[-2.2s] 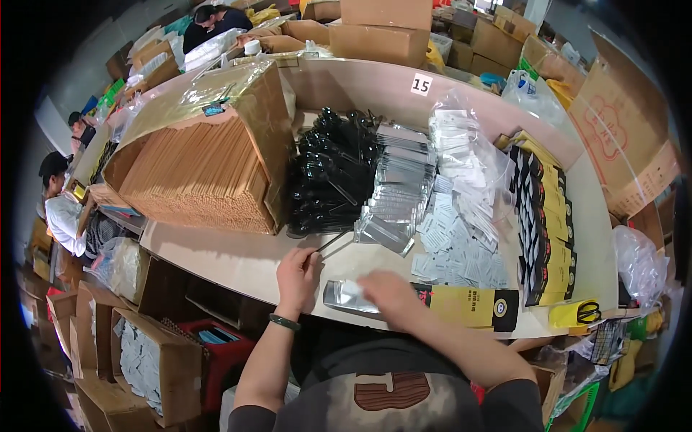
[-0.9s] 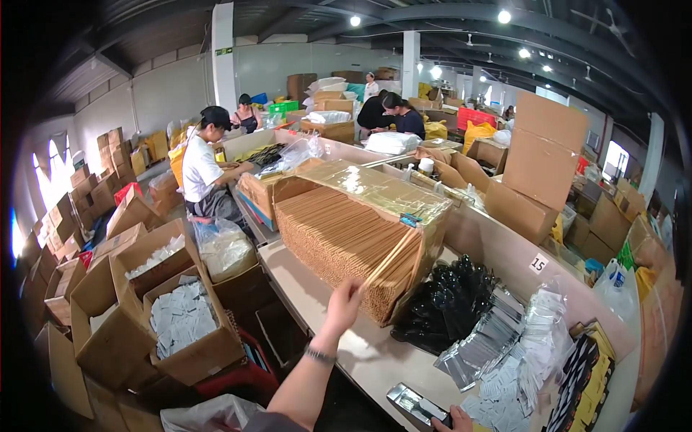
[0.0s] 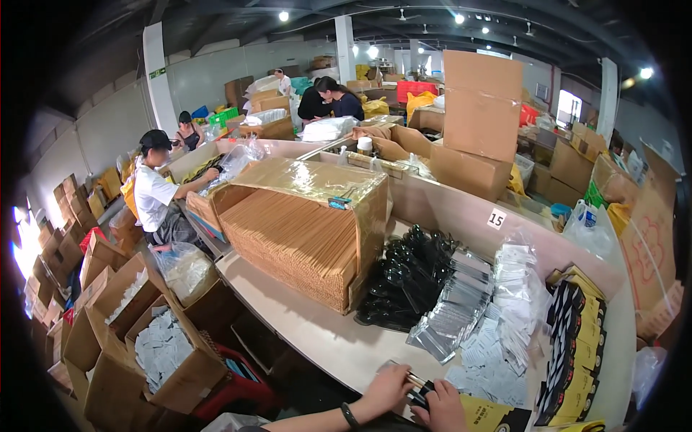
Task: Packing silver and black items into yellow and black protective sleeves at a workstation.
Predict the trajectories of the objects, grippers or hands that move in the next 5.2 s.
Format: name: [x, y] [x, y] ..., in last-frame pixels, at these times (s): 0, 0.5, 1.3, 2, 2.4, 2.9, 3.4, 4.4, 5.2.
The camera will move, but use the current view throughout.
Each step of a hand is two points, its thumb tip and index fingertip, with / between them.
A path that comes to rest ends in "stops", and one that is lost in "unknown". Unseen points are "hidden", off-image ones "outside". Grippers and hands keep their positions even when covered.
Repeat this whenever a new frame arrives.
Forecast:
metal loading scoop: [407, 387] [428, 403] [464, 427] [411, 396] [414, 394] [403, 390] [401, 390] [384, 382] [384, 382]
yellow and black sleeve: hidden hidden [483, 422] [459, 416] [452, 418] [452, 418] [452, 418] [466, 411] [458, 410]
black plastic spoon: hidden hidden hidden hidden hidden hidden hidden [386, 348] [391, 380]
silver foil packet: hidden hidden hidden hidden hidden [430, 346] [430, 347] [388, 383] hidden
small white sachets: hidden hidden hidden hidden hidden [473, 354] [443, 346] hidden hidden
left hand: [412, 387]/[409, 372] [398, 401]/[409, 374] outside/[430, 419] [390, 407]/[410, 379] [391, 383]/[393, 362] [393, 378]/[393, 377] [393, 371]/[392, 370] [361, 353]/[363, 350] [330, 256]/[327, 257]
right hand: [417, 412]/[428, 398] [406, 405]/[405, 391] [434, 415]/[445, 400] [421, 386]/[426, 387] [508, 334]/[507, 331] [465, 366]/[467, 366] [450, 356]/[452, 354] [396, 380]/[397, 373] [397, 407]/[398, 391]

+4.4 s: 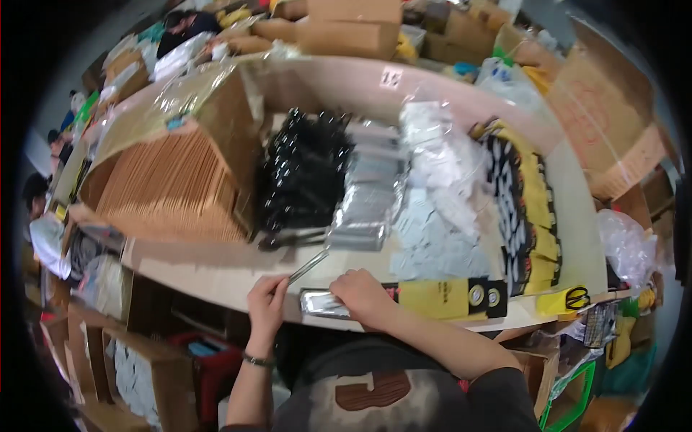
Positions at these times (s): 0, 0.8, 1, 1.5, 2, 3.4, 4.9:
metal loading scoop: [324, 305] [324, 305] [324, 305] [324, 305] [331, 309] [430, 320] [352, 310]
yellow and black sleeve: hidden hidden hidden hidden hidden [462, 295] [438, 304]
black plastic spoon: [305, 268] [329, 302] [329, 302] [329, 302] [337, 313] hidden hidden
pair of wooden chopsticks: hidden hidden hidden [236, 244] [330, 296] hidden hidden
left hand: [284, 283]/[284, 279] [202, 192]/[200, 195] [201, 196]/[197, 199] [222, 279]/[226, 278] [323, 301]/[305, 297] [389, 354]/[392, 333] [346, 320]/[342, 295]
right hand: [336, 297]/[333, 289] [353, 324]/[344, 307] [362, 324]/[349, 308] [365, 324]/[351, 311] [362, 329]/[356, 307] [403, 322]/[408, 302] [388, 238]/[393, 238]

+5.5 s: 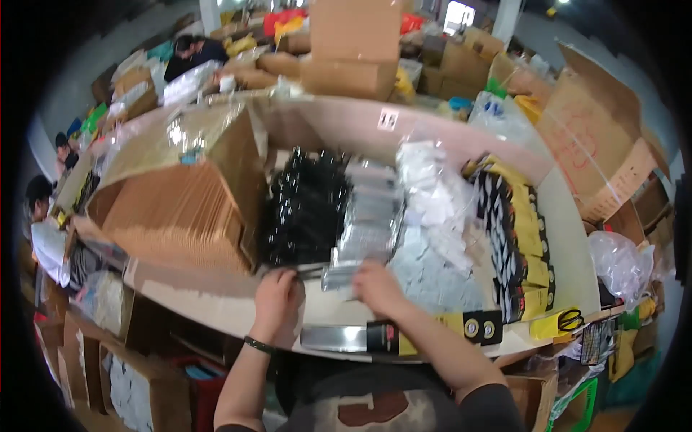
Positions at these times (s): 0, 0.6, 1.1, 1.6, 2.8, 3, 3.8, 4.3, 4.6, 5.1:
metal loading scoop: [335, 338] [335, 338] [335, 338] [335, 338] [335, 338] [343, 338] [367, 320] [420, 352] [363, 334] [347, 341]
yellow and black sleeve: [432, 334] [432, 334] [419, 330] [431, 337] [428, 336] [428, 335] [484, 296] hidden hidden hidden
yellow and black sleeve: hidden hidden hidden hidden hidden hidden [435, 338] [454, 328] [455, 328] [421, 333]
black plastic spoon: [307, 273] [302, 286] [315, 319] [339, 341] [339, 341] [350, 341] hidden hidden hidden hidden
silver foil packet: [341, 279] [336, 281] [331, 337] hidden hidden hidden hidden hidden hidden hidden
left hand: [294, 292]/[293, 279] [281, 295]/[281, 292] [300, 331]/[297, 332] [221, 247]/[216, 245] [318, 336]/[312, 333] [324, 332]/[311, 326] [331, 345]/[322, 333] [376, 377]/[379, 354] [337, 357]/[331, 334] [343, 357]/[339, 320]
right hand: [358, 287]/[361, 284] [344, 293]/[348, 288] [347, 336]/[343, 323] [355, 355]/[339, 341] [367, 358]/[355, 341] [367, 357]/[368, 338] [418, 305]/[419, 298] [392, 356]/[399, 336] [390, 337]/[402, 340] [424, 266]/[424, 261]

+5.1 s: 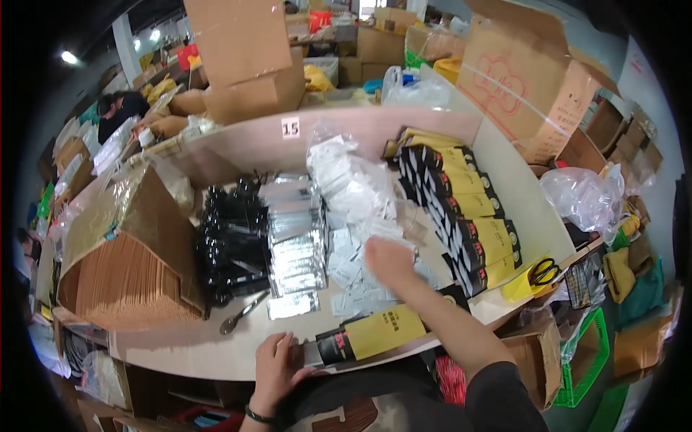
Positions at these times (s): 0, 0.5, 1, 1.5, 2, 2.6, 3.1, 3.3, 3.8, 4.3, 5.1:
metal loading scoop: [308, 354] [309, 350] [303, 351] [297, 353] [297, 353] [297, 353] [297, 353] [297, 353] [297, 353] [304, 350] [316, 339]
yellow and black sleeve: [378, 333] [378, 333] [378, 333] [378, 333] [378, 333] [390, 331] [373, 322] [390, 327] [387, 323] [384, 333] [423, 283]
black plastic spoon: [243, 313] [243, 313] [243, 313] [243, 313] [255, 311] [277, 333] [297, 351] [297, 351] [297, 351] [314, 354] hidden
pair of wooden chopsticks: hidden hidden hidden hidden hidden hidden hidden [143, 260] [285, 350] [303, 339] hidden
silver foil packet: [293, 305] [293, 305] [293, 305] [300, 301] [296, 309] [303, 346] hidden hidden hidden hidden hidden
small white sachets: hidden [403, 235] [340, 276] [316, 273] [311, 301] hidden hidden hidden hidden hidden hidden
left hand: [313, 369]/[296, 335] [305, 352]/[290, 335] unknown
right hand: [370, 258]/[371, 253] [404, 239]/[408, 234] [356, 278]/[359, 273] [320, 278]/[319, 272] [321, 304]/[318, 296] [328, 359]/[314, 347] [333, 359]/[320, 351] [344, 363]/[329, 350] [345, 357]/[326, 349] [336, 363]/[330, 345] [344, 325]/[354, 312]

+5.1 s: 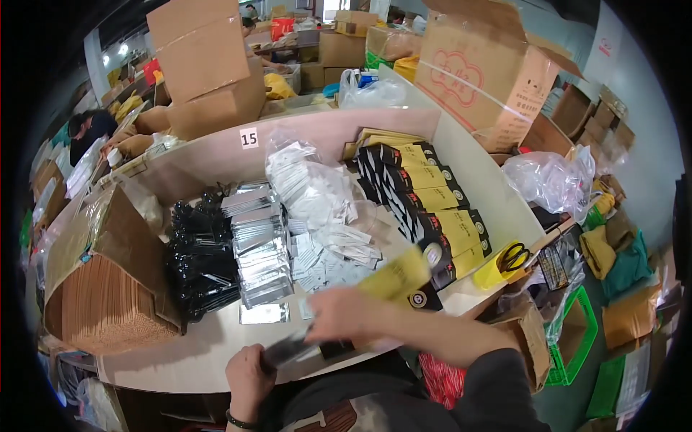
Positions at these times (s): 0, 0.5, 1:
metal loading scoop: [290, 347] [377, 352] [296, 356]
left hand: [271, 362]/[264, 354] [341, 389]/[338, 367] [277, 389]/[265, 364]
right hand: [314, 330]/[324, 316] [340, 355]/[330, 339] [324, 339]/[336, 338]

